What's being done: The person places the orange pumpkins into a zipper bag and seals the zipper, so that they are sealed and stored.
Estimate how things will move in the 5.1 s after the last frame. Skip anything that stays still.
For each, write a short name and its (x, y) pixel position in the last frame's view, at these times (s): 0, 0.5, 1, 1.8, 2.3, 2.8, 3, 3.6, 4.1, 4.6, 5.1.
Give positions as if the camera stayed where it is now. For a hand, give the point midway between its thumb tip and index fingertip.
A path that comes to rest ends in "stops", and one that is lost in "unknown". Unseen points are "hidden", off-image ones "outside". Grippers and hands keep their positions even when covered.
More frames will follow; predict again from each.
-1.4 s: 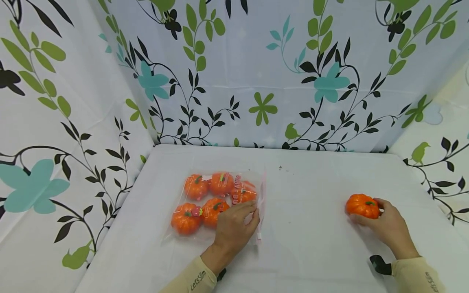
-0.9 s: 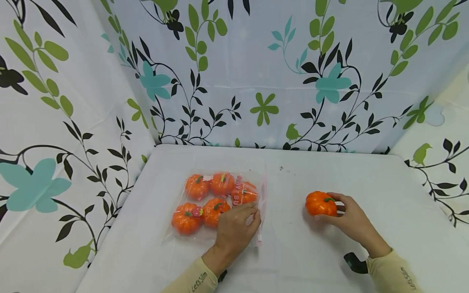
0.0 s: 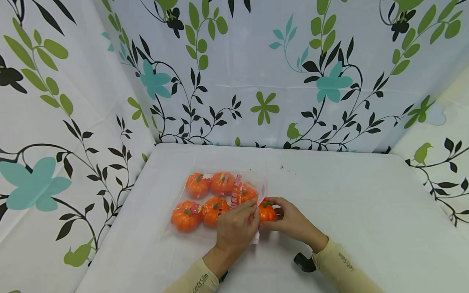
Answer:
small orange pumpkin: (265, 213) (259, 212) (255, 210) (235, 208) (239, 210) stops
left hand: (254, 208) (253, 209) (253, 208) (255, 209) (252, 209) (256, 211) (256, 212) (257, 225) (256, 236) (246, 249) (245, 253)
right hand: (257, 211) (252, 211) (251, 209) (246, 208) (256, 213) (251, 217) (251, 218) (266, 216) (263, 227) (256, 244) (250, 251)

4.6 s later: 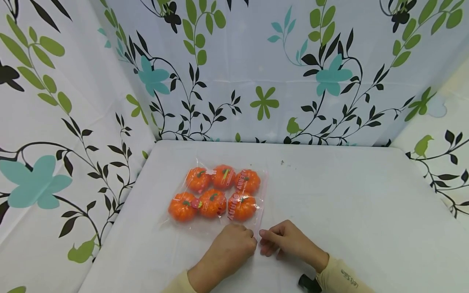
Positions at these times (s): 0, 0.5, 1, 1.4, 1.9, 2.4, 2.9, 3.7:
clear zipper bag of orange pumpkins: (218, 198) (218, 198) (218, 198) (218, 198) (218, 197) (220, 197) (225, 200) (231, 202)
left hand: (247, 244) (246, 247) (246, 245) (252, 246) (248, 240) (246, 242) (246, 248) (249, 254)
right hand: (257, 238) (251, 245) (250, 245) (250, 238) (253, 222) (257, 202) (269, 184) (277, 172)

